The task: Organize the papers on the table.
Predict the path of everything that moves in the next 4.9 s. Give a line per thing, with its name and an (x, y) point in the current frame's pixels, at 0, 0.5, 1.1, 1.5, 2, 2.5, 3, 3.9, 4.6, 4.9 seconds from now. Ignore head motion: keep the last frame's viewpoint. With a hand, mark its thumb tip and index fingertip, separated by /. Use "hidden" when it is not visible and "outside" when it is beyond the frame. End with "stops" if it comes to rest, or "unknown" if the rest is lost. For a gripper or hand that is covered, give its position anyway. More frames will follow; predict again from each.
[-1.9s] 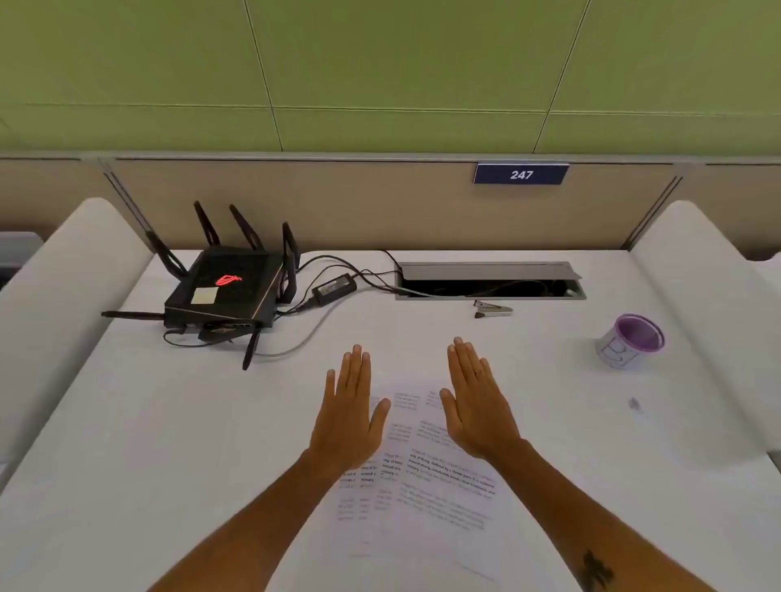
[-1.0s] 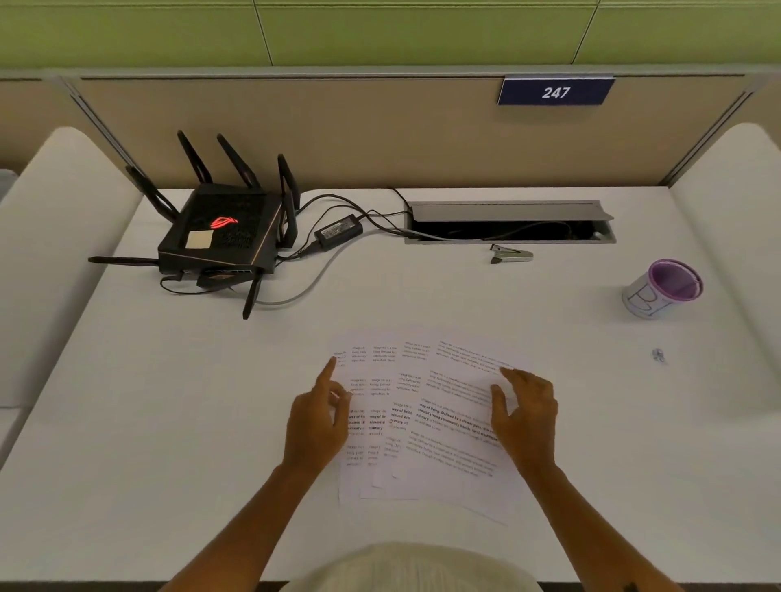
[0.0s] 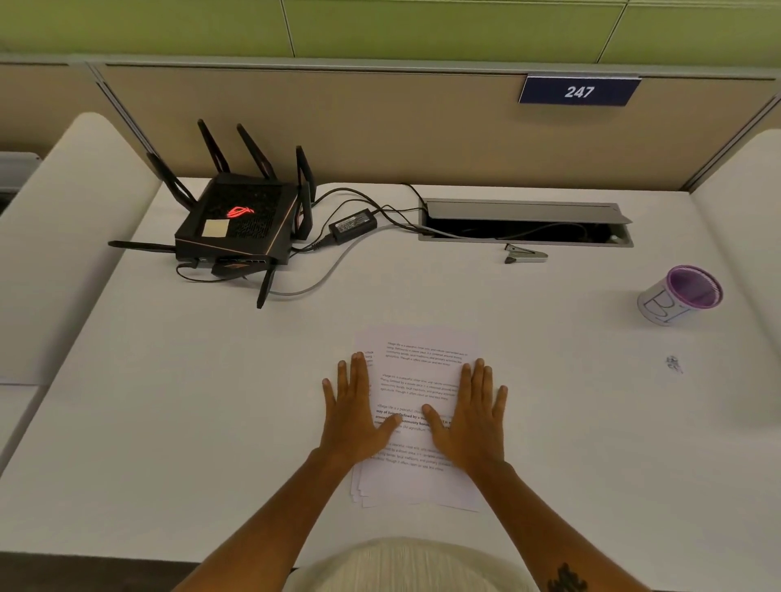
stack of printed white papers: (417, 417) (413, 413) (412, 402) (419, 391) (433, 338) (425, 349) (384, 335) (410, 365) (420, 347) (419, 353)
left hand: (403, 409)/(358, 355) (406, 403)/(361, 347) (378, 386)/(362, 356) (386, 375)/(379, 353) (387, 334)/(366, 307) (392, 356)/(363, 328) (355, 352)/(347, 343) (341, 356)/(331, 343) (349, 362)/(336, 346) (352, 370)/(339, 354)
right hand: (427, 405)/(471, 366) (413, 407)/(455, 363) (451, 391)/(498, 359) (454, 373)/(464, 353) (477, 339)/(492, 314) (458, 361)/(474, 335) (462, 377)/(467, 363) (492, 358)/(490, 344) (490, 366)/(498, 348) (483, 374)/(489, 356)

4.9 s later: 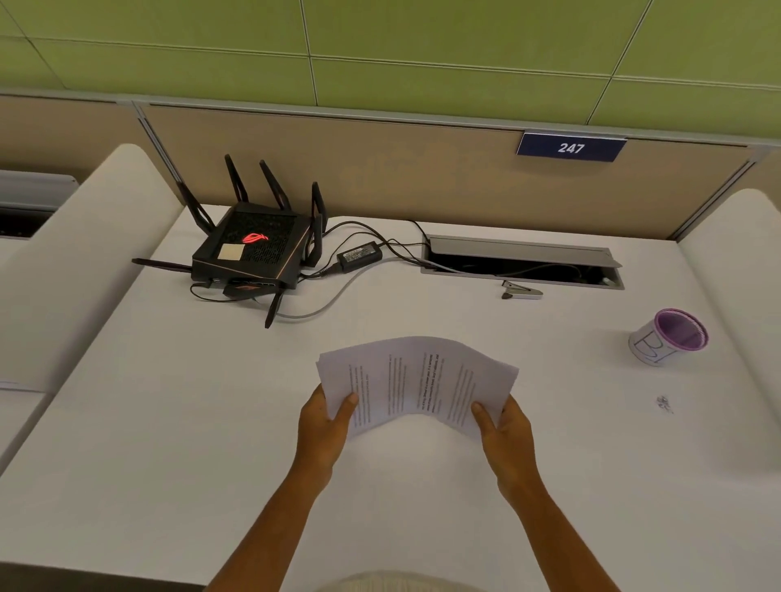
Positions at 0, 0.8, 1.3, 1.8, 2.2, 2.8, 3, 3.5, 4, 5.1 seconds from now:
stack of printed white papers: (416, 378) (415, 392) (422, 389) (425, 376) (428, 375) (417, 373) (410, 379) (398, 372) (418, 393) (419, 403)
left hand: (352, 392)/(340, 375) (377, 426)/(363, 404) (375, 377)/(369, 365) (385, 388)/(365, 359) (378, 382)/(363, 359) (371, 377)/(362, 359) (365, 377)/(357, 362) (368, 401)/(355, 379) (341, 381)/(334, 367) (356, 414)/(348, 400)
right hand: (477, 402)/(483, 385) (443, 406)/(453, 386) (459, 389)/(461, 368) (462, 392)/(472, 371) (461, 392)/(468, 371) (460, 388)/(461, 375) (461, 389)/(465, 377) (462, 413)/(465, 392) (493, 393)/(494, 379) (493, 385)/(494, 379)

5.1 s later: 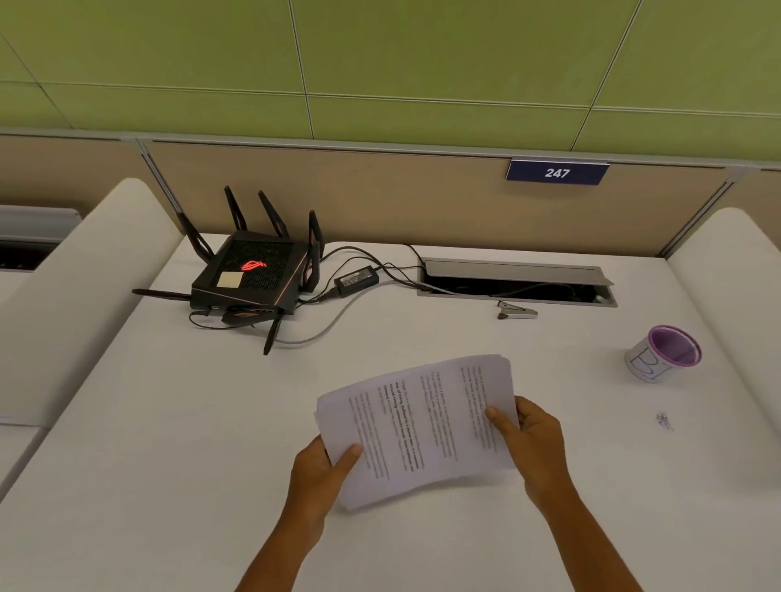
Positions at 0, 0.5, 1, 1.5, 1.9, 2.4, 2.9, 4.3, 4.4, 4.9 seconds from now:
stack of printed white papers: (419, 427) (424, 460) (397, 409) (410, 398) (417, 389) (424, 393) (426, 402) (425, 413) stops
left hand: (356, 440)/(348, 426) (396, 434)/(384, 390) (375, 405)/(367, 391) (386, 394)/(382, 374) (381, 380)/(373, 364) (388, 402)/(376, 381) (391, 411)/(372, 391) (395, 423)/(369, 397) (394, 419)/(367, 392) (395, 416)/(367, 388)
right hand: (492, 407)/(492, 401) (455, 394)/(449, 396) (447, 423)/(480, 372) (444, 403)/(471, 356) (453, 396)/(461, 378) (454, 411)/(468, 394) (455, 421)/(471, 401) (449, 425)/(471, 403) stops

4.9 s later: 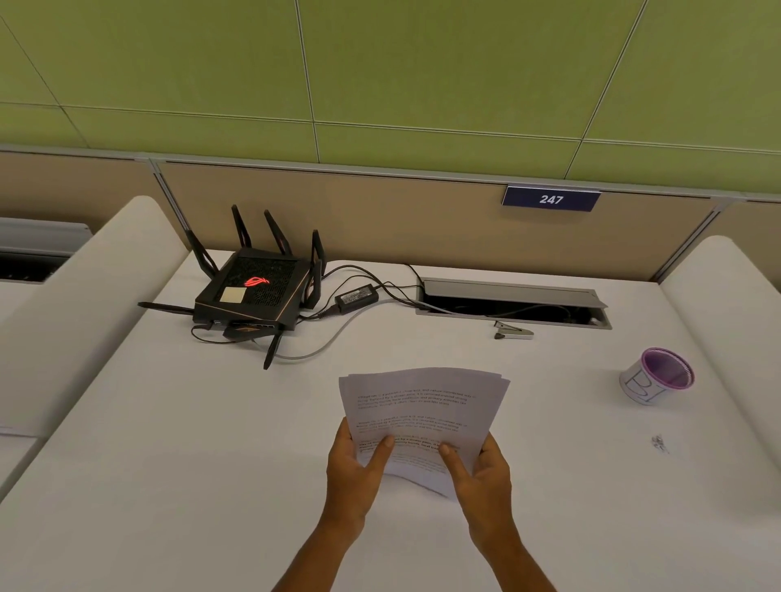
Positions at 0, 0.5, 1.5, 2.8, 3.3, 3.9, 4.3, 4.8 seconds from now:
stack of printed white papers: (421, 427) (419, 430) (384, 423) (423, 430) (428, 449) (425, 450) (425, 439) (423, 447)
left hand: (392, 432)/(365, 403) (378, 429)/(365, 409) (368, 449)/(352, 425) (361, 441)/(349, 422) (355, 437)/(351, 416) (355, 439)/(349, 417) (351, 439)/(341, 415) (348, 437)/(341, 417)
right hand: (442, 444)/(463, 419) (446, 447)/(457, 423) (443, 463)/(453, 441) (473, 462)/(487, 447) (480, 464)/(489, 449) (476, 463)/(489, 438) (470, 465)/(493, 447) (477, 460)/(488, 449)

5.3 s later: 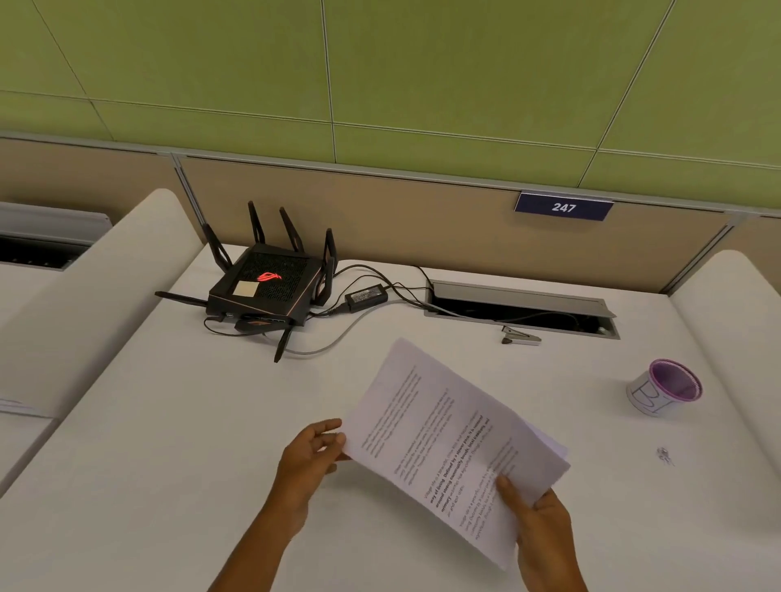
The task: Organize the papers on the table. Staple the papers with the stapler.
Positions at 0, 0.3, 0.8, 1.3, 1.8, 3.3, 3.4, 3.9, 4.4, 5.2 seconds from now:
stack of printed white papers: (449, 446) (452, 445) (441, 443) (408, 399) (400, 397) (376, 493) (374, 498) (365, 514) (362, 517) (376, 513)
small metal stapler: (520, 337) (520, 337) (520, 337) (520, 337) (520, 337) (432, 393) (428, 398) (425, 415) stops
left hand: (342, 437)/(339, 423) (364, 435)/(370, 423) (362, 399)/(369, 395) (356, 349)/(366, 349) (377, 337)/(386, 338) (391, 405)/(394, 410) (393, 410)/(395, 414) (393, 419)/(393, 421) (394, 422)/(395, 423) (425, 433)/(418, 432)
right hand: (496, 484)/(507, 466) (491, 493)/(505, 472) (465, 507)/(483, 479) (510, 415)/(514, 412) (504, 345)/(515, 321) (414, 406)/(410, 384) (410, 413)/(405, 389) (405, 431)/(404, 406) (406, 428)/(405, 409) (423, 421)/(414, 416)

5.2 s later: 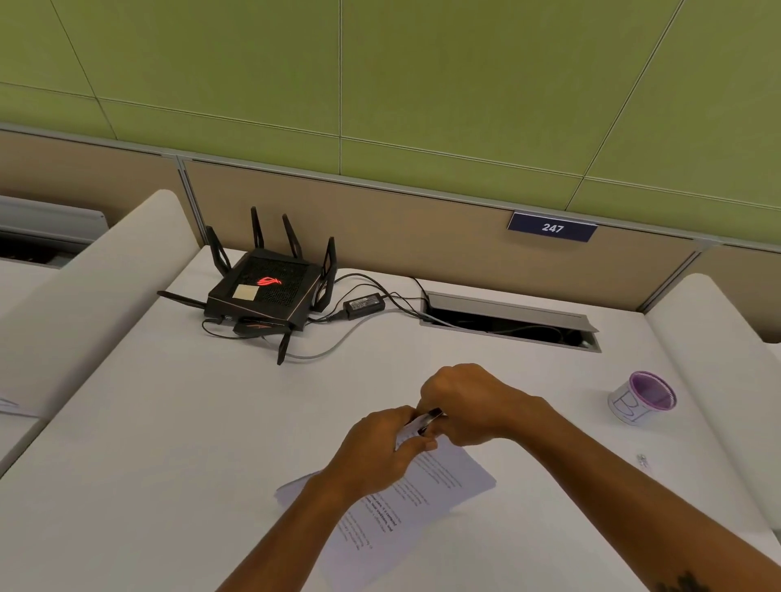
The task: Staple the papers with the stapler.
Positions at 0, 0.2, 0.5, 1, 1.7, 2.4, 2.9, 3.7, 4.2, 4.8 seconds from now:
stack of printed white papers: (384, 509) (388, 509) (382, 510) (396, 479) (421, 465) (443, 451) (448, 475) (423, 424) (407, 387) (400, 378)
small metal stapler: (427, 420) (426, 419) (432, 418) (481, 392) (449, 456) (500, 436) (497, 455) (501, 448) (465, 398) (450, 390)
left hand: (432, 433)/(424, 432) (433, 431)/(425, 427) (419, 418)/(422, 420) (399, 395)/(400, 394) (425, 392)/(429, 384) (471, 479)/(422, 391) (411, 461)/(414, 422) (393, 423)/(381, 392) (379, 382)/(369, 356) (374, 385)/(364, 357)
right hand: (430, 422)/(421, 417) (428, 418)/(419, 416) (423, 434)/(416, 408) (453, 407)/(466, 375) (416, 448)/(434, 407) (462, 421)/(457, 414) (454, 433)/(454, 419) (471, 445)/(477, 433) (444, 397)/(452, 392) (435, 390)/(443, 392)

